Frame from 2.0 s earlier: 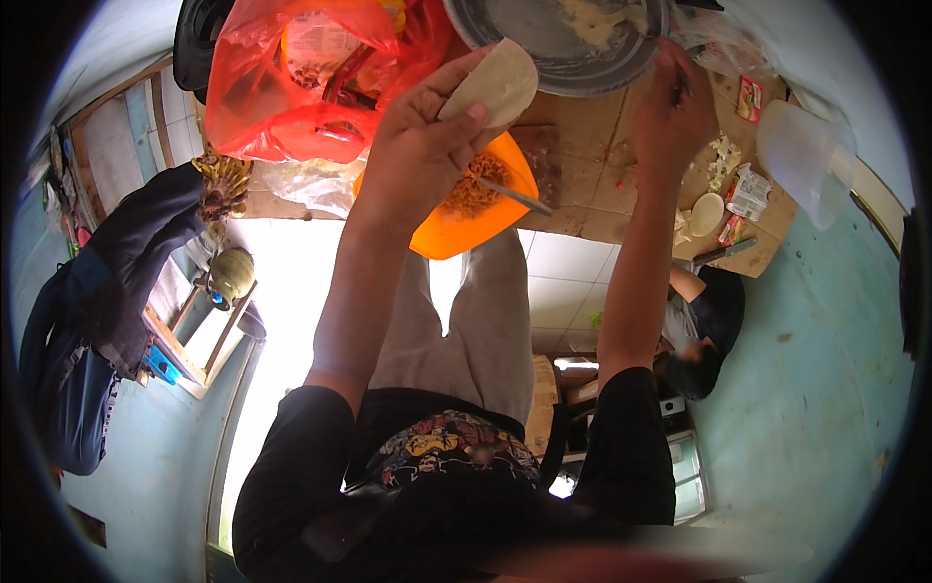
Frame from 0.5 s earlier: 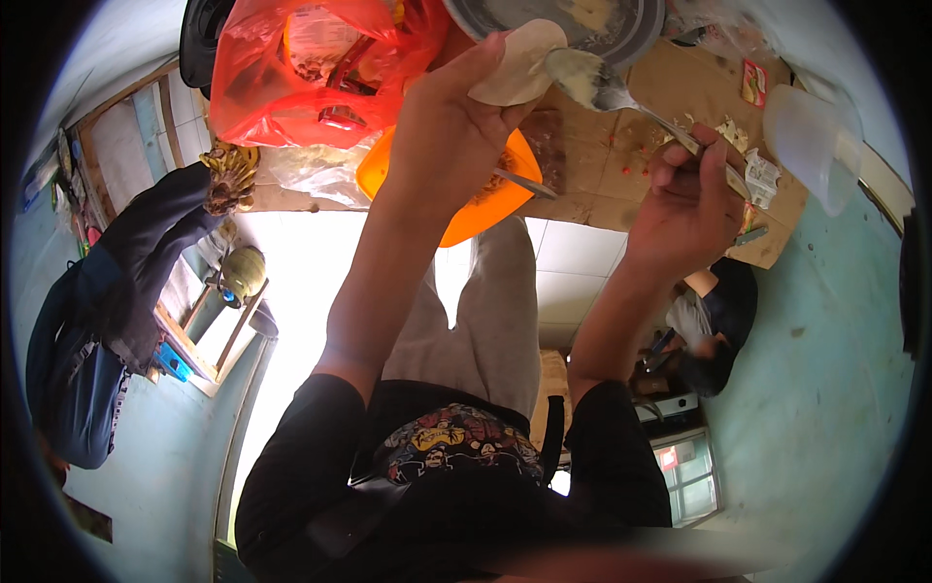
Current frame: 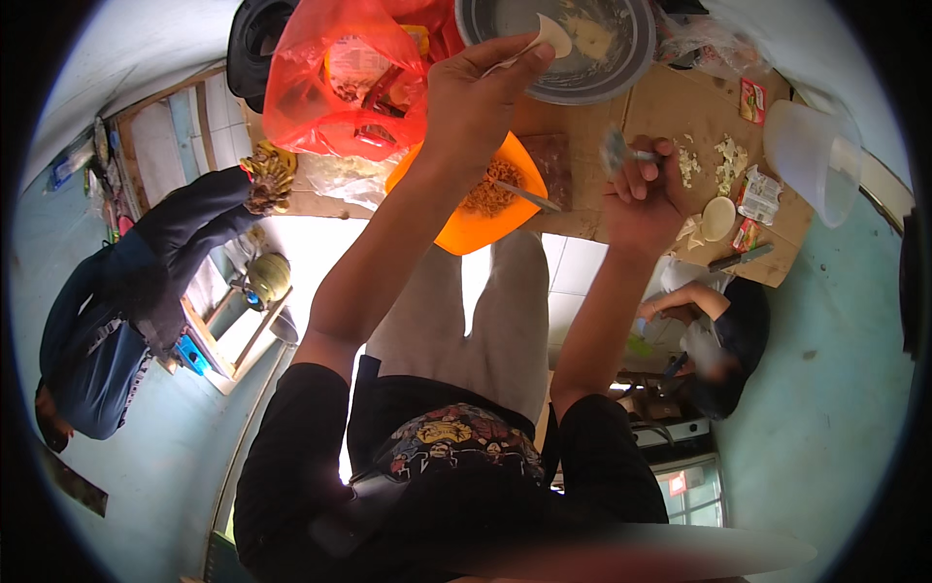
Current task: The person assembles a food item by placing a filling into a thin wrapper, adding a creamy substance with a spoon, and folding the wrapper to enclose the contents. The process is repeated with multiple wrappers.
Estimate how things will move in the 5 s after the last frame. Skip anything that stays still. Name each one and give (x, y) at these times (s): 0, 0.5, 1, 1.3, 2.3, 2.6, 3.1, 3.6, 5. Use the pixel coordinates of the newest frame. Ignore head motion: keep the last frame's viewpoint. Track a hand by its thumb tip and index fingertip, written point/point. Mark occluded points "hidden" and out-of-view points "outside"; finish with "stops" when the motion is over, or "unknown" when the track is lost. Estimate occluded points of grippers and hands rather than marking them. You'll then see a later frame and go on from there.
thin round dough wrapper: (545, 39) (549, 64) (541, 71) (502, 63) (514, 39) (534, 56) (535, 57) (544, 62) (512, 64)
cream-coated metal spoon: (629, 153) (650, 132) (668, 135) (648, 95) (637, 102) (624, 105) (647, 110) (616, 149) (603, 106)
left hand: (548, 49)/(538, 48) (532, 54)/(527, 53) (529, 73)/(535, 57) (498, 71)/(499, 53) (492, 28)/(509, 25) (515, 48)/(531, 44) (521, 51)/(531, 46) (525, 58)/(541, 53) (496, 70)/(508, 54)
right hand: (680, 160)/(667, 148) (716, 166)/(684, 147) (722, 173)/(692, 155) (673, 111)/(658, 104) (694, 142)/(667, 131) (690, 137)/(666, 126) (703, 149)/(675, 132) (684, 191)/(659, 173) (656, 153)/(638, 136)

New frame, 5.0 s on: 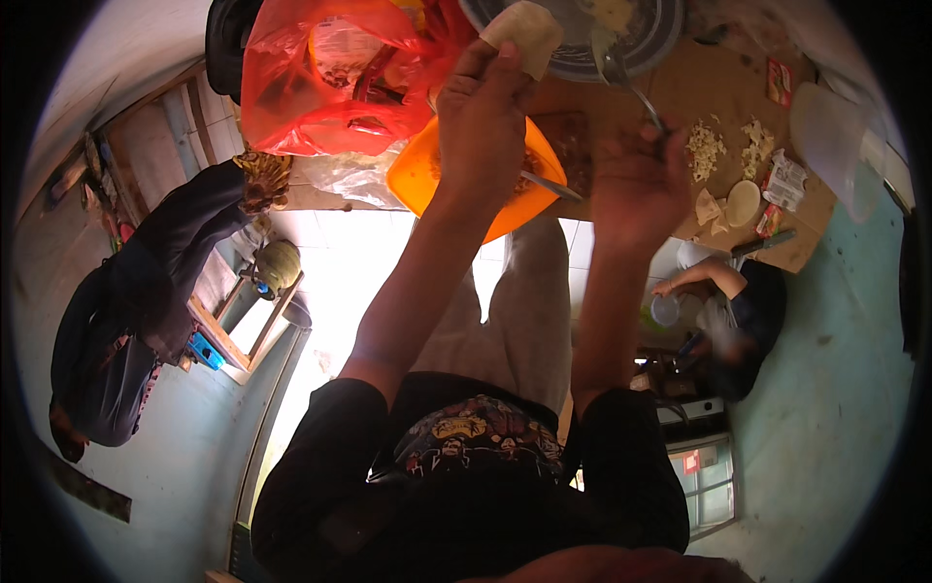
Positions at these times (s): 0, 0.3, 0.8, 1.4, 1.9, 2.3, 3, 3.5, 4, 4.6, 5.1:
thin round dough wrapper: (524, 36) (538, 56) (540, 26) (556, 35) (511, 180) (504, 81) (404, 70) (436, 93) outside hidden hidden
cream-coated metal spoon: (629, 85) (598, 77) (606, 42) (612, 34) (496, 170) (556, 40) (628, 31) (781, 128) outside hidden hidden
left hand: (506, 44)/(518, 26) (476, 57)/(536, 47) (489, 41)/(529, 27) (411, 10)/outside (324, 82)/(508, 104) (404, 74)/(494, 55) (347, 89)/(403, 58) (336, 88)/(438, 60) unknown
right hand: (688, 140)/(668, 120) (642, 123)/(626, 104) (651, 99)/(633, 71) (697, 113)/(668, 69) (710, 165)/(612, 131) (708, 70)/(637, 45) (643, 38)/(638, 26) (817, 202)/(801, 165) unknown

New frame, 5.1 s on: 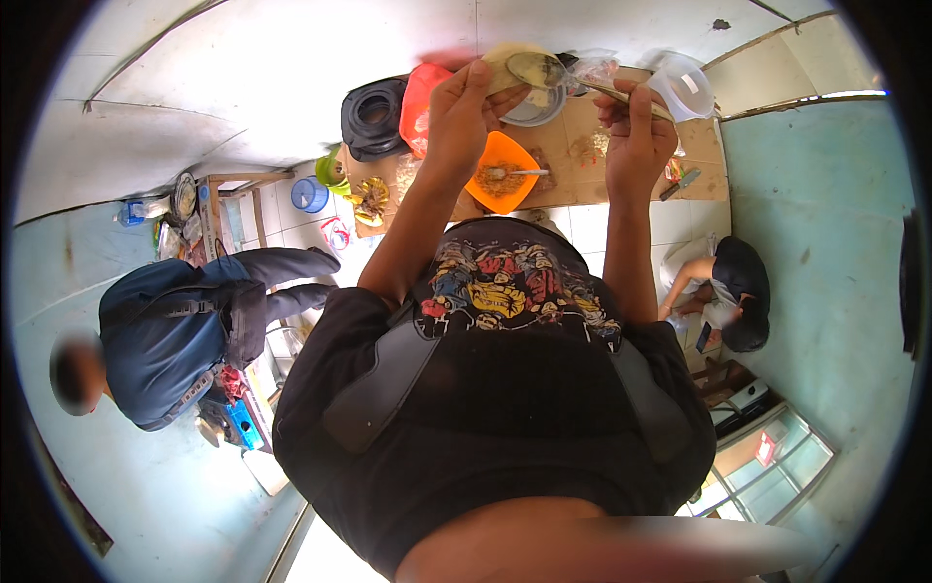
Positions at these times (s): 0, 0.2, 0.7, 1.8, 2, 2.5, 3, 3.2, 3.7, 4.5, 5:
thin round dough wrapper: (510, 67) (476, 66) (419, 114) (540, 73) (553, 80) (571, 85) (575, 88) (578, 82) (584, 88) (466, 103) (427, 106)
cream-coated metal spoon: (585, 83) (612, 80) (548, 95) (632, 68) (650, 88) (673, 116) (693, 124) (703, 123) (681, 118) (579, 106) (541, 111)
left hand: (478, 59)/(512, 60) (439, 65)/(471, 60) (384, 111)/(411, 109) (518, 65)/(537, 71) (533, 70)/(548, 76) (546, 79)/(561, 82) (548, 84)/(568, 83) (554, 80)/(573, 74) (553, 83)/(574, 78) (437, 108)/(452, 100) (393, 107)/(418, 103)
right hand: (647, 92)/(617, 85) (652, 93)/(631, 89) (557, 96)/(557, 98) (658, 78)/(643, 79) (669, 90)/(652, 87) (681, 106)/(663, 102) (695, 118)/(675, 113) (703, 128)/(684, 118) (690, 121)/(671, 112) (586, 107)/(581, 108) (556, 130)/(568, 128)

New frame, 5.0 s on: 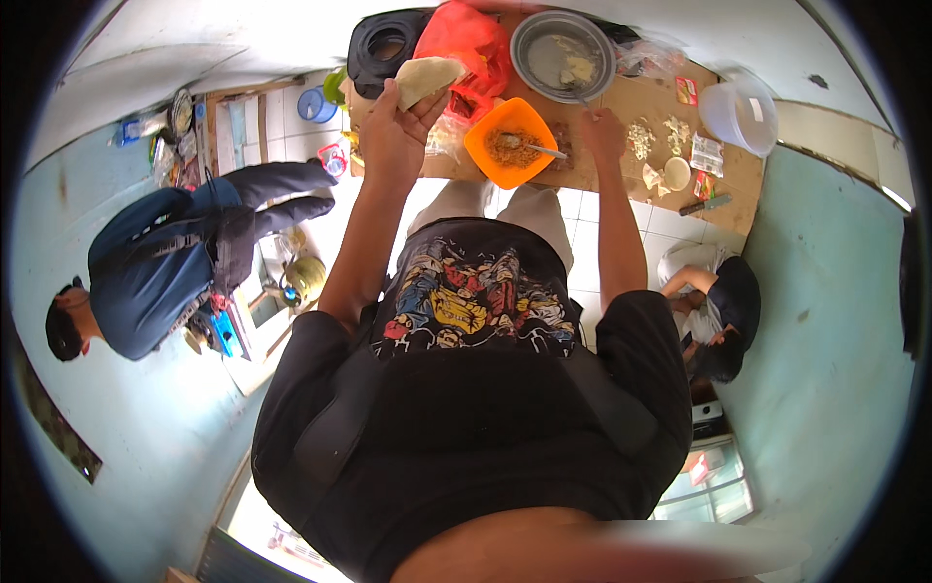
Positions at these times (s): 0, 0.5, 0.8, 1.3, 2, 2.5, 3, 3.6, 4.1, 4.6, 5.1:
thin round dough wrapper: (428, 79) (462, 9) (483, 3) outside (543, 5) (572, 12) (566, 13) (564, 11) (560, 6) (523, 20) (482, 53)
left hand: (385, 78)/(419, 71) (404, 3)/outside outside outside outside outside outside outside outside outside (439, 45)/(473, 42)
right hand: (590, 109)/(605, 110) (803, 391)/(813, 322) (728, 367)/(739, 302) (722, 363)/(738, 291) (739, 344)/(756, 257) (739, 341)/(763, 246) (728, 337)/(757, 236) (730, 354)/(771, 242) (734, 355)/(784, 234) (804, 325)/(855, 168) (592, 87)/(615, 77)

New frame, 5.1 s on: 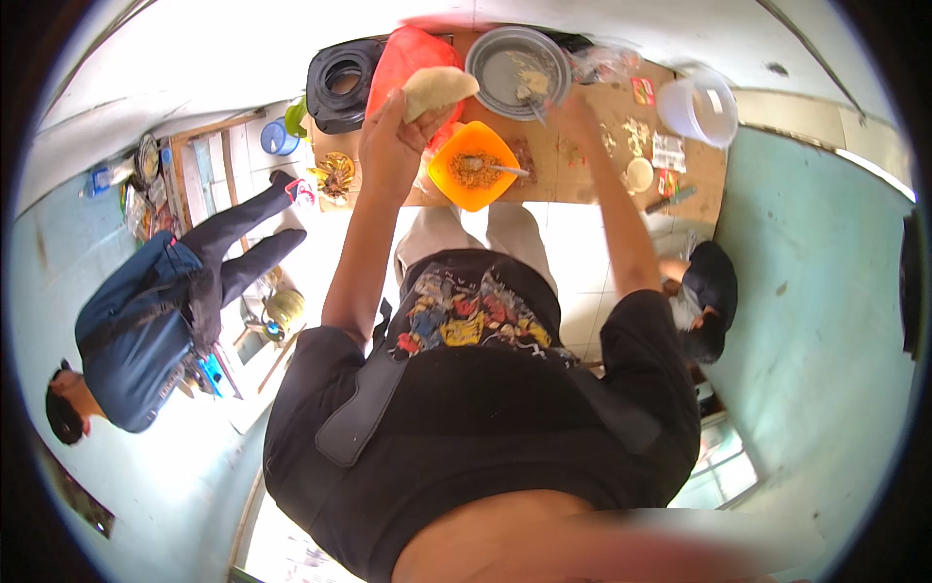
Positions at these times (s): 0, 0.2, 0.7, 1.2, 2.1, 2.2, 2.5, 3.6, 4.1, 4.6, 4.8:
thin round dough wrapper: (437, 90) (440, 100) (485, 110) (492, 118) (525, 91) (527, 92) (534, 82) (522, 76) (455, 131) (449, 147) (458, 142)
cream-coated metal spoon: (533, 106) (530, 104) (531, 74) (527, 57) (637, 161) (638, 172) (658, 190) (596, 151) (543, 127) (533, 107) (530, 109)
left hand: (394, 88)/(427, 79) (403, 103)/(428, 95) (455, 111)/(475, 105) (463, 119)/(482, 113) (485, 80)/(516, 74) (487, 80)/(519, 75) (493, 61)/(534, 68) (475, 60)/(504, 53) (433, 121)/(456, 122) (424, 142)/(446, 138) (433, 142)/(456, 134)
right hand: (548, 103)/(570, 89) (526, 119)/(544, 110) (528, 70)/(529, 71) (529, 52)/(525, 53) (660, 171)/(648, 155) (661, 175)/(648, 157) (680, 183)/(667, 161) (639, 157)/(622, 136) (551, 123)/(546, 120) (536, 113)/(537, 114) (542, 118)/(548, 120)

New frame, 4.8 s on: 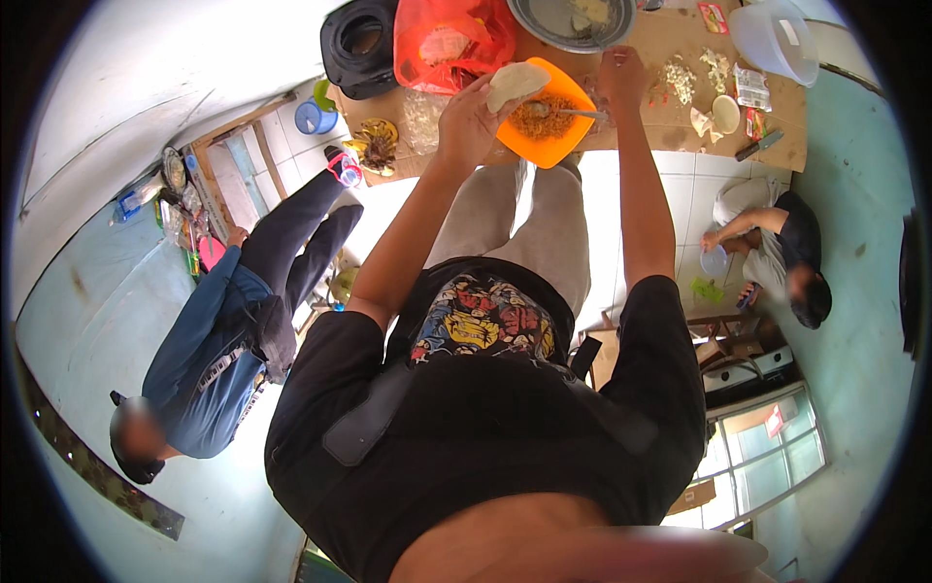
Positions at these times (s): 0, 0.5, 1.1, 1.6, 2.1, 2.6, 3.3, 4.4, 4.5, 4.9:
thin round dough wrapper: (515, 83) (528, 136) (528, 140) (528, 120) (522, 125) (486, 121) (517, 135) (558, 169) (570, 165) (608, 137)
metal noodle-filling spoon: (564, 112) (564, 112) (564, 112) (567, 118) (551, 105) (549, 116) (570, 93) (570, 93) (570, 93) (615, 115)
left hand: (482, 86)/(511, 73) (506, 128)/(529, 122) (513, 131)/(529, 136) (518, 128)/(526, 121) (508, 120)/(519, 117) (478, 119)/(480, 103) (504, 142)/(508, 131) (539, 172)/(549, 160) (550, 169)/(563, 145) (594, 135)/(606, 109)
right hand: (609, 49)/(616, 52) (549, 123)/(545, 132) (547, 123)/(551, 116) (583, 126)/(594, 116) (552, 111)/(548, 102) (563, 142)/(550, 129) (681, 42)/(685, 46) (563, 108)/(565, 93) (579, 128)/(586, 115) (572, 125)/(600, 120)

